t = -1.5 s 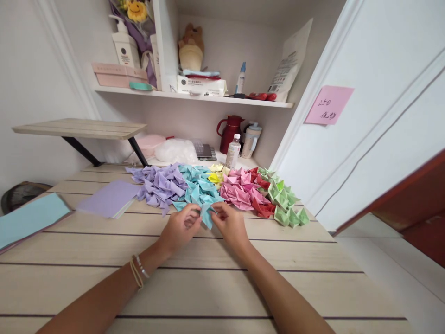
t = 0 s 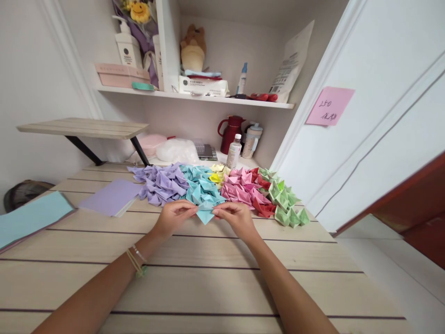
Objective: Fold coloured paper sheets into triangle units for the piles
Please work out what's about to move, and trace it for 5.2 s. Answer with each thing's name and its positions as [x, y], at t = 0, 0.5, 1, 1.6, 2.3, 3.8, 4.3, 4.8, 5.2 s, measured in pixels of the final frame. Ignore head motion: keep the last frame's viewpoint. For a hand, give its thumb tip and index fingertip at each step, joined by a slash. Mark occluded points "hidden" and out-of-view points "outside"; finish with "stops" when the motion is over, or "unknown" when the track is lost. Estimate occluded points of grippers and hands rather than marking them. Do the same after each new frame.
light blue folded paper unit: [205, 213] [205, 209] [202, 211] [203, 217] [201, 203] [203, 210] [202, 214] [202, 217] [204, 212]
left hand: [197, 212]/[197, 212] [197, 212]/[197, 207] [197, 213]/[196, 208] [199, 213]/[200, 206] [195, 205]/[194, 203] [201, 211]/[202, 203] [202, 215]/[203, 210] [202, 215]/[199, 217] [201, 213]/[200, 215]
right hand: [214, 213]/[213, 211] [216, 214]/[212, 211] [211, 215]/[209, 208] [211, 211]/[209, 212] [210, 212]/[212, 198] [211, 210]/[210, 213] [208, 215]/[206, 212] stops

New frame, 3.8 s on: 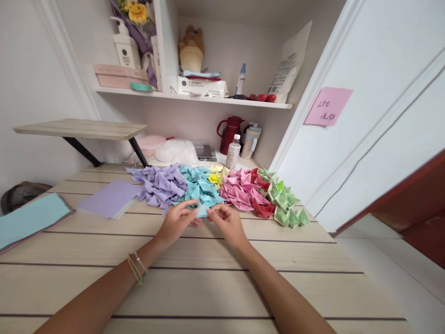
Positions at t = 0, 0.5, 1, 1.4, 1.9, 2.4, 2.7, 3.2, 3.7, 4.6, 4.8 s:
light blue folded paper unit: [202, 212] [201, 215] [201, 219] [202, 214] [203, 216] [202, 220] [202, 221] [203, 216] [204, 214] [203, 219] [201, 223]
left hand: [199, 212]/[200, 204] [201, 217]/[202, 212] [201, 216]/[198, 219] [200, 215]/[199, 216] [201, 216]/[203, 220] [202, 218]/[203, 221] [202, 215]/[204, 221] [201, 217]/[203, 211] [200, 219]/[203, 215] [203, 220]/[205, 217] [202, 221]/[206, 224]
right hand: [209, 212]/[209, 214] [207, 216]/[205, 214] [208, 215]/[205, 208] [207, 218]/[204, 211] [209, 220]/[207, 215] [212, 221]/[204, 219] [210, 220]/[205, 217] [207, 216]/[206, 212] [206, 220]/[211, 211] stops

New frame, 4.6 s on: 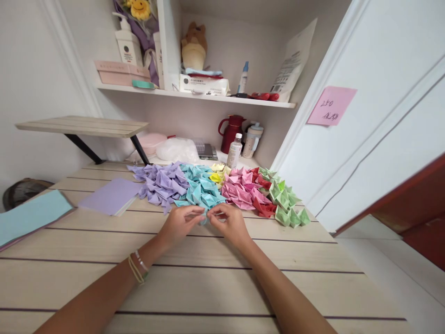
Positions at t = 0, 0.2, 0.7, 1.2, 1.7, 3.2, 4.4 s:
light blue folded paper unit: [204, 217] [202, 221] [202, 223] [199, 223] [206, 207] [200, 209] [205, 205]
left hand: [204, 218]/[207, 215] [204, 219]/[207, 223] [204, 217]/[207, 221] [202, 214]/[203, 217] [198, 206]/[202, 202] [202, 212]/[201, 208] [200, 208]/[201, 203]
right hand: [211, 218]/[207, 217] [210, 220]/[206, 218] [211, 221]/[207, 222] [206, 223]/[205, 223] [213, 212]/[210, 212] [213, 214]/[210, 212] [213, 209]/[215, 197]

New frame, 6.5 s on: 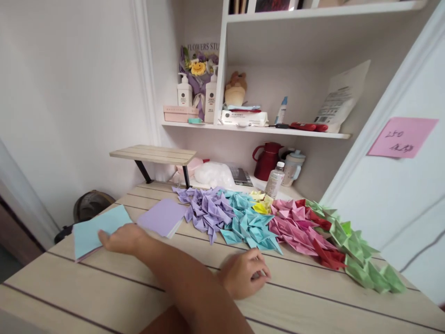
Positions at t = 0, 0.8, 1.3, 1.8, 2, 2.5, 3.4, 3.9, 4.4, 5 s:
light blue paper sheet: hidden [229, 242] [274, 241] [270, 228] [269, 225] [265, 230] [276, 243] [275, 235] [282, 248] [283, 254]

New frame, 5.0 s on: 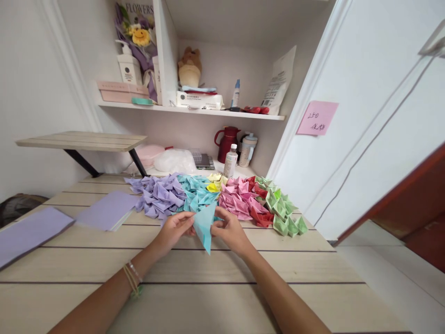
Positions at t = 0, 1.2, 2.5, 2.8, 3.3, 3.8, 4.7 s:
light blue paper sheet: [205, 225] [205, 226] [197, 219] [196, 218] [201, 222] [201, 224] [203, 227]
left hand: [196, 221]/[199, 218] [197, 225]/[196, 221] [193, 217]/[193, 213] [194, 221]/[194, 213] [196, 225]/[195, 213] [194, 221]/[195, 222] [202, 233]/[201, 220]
right hand: [209, 229]/[206, 213] [212, 220]/[213, 221] [204, 230]/[202, 218] [205, 226]/[202, 220] [207, 229]/[202, 217] [209, 221]/[209, 221] [212, 224]/[205, 216]

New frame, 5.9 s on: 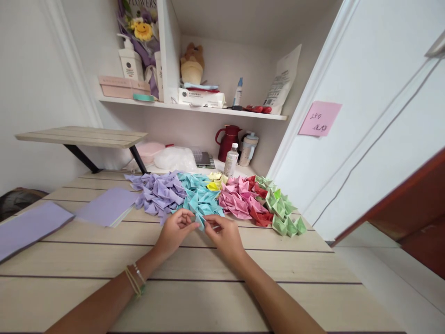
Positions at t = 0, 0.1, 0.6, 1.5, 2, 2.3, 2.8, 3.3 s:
light blue paper sheet: [200, 221] [201, 221] [201, 222] [201, 216] [199, 228] [193, 235] [198, 220] [198, 212]
left hand: [199, 224]/[194, 218] [198, 224]/[196, 221] [200, 229]/[205, 223] [199, 225]/[199, 216] [197, 222]/[199, 225] [191, 218]/[192, 220] [199, 223]/[197, 217] [186, 210]/[186, 204]
right hand: [207, 226]/[201, 221] [207, 225]/[202, 220] [208, 226]/[202, 220] [206, 224]/[206, 215] [207, 230]/[203, 230] [198, 233]/[195, 234] [204, 226]/[203, 224] [211, 219]/[206, 217]

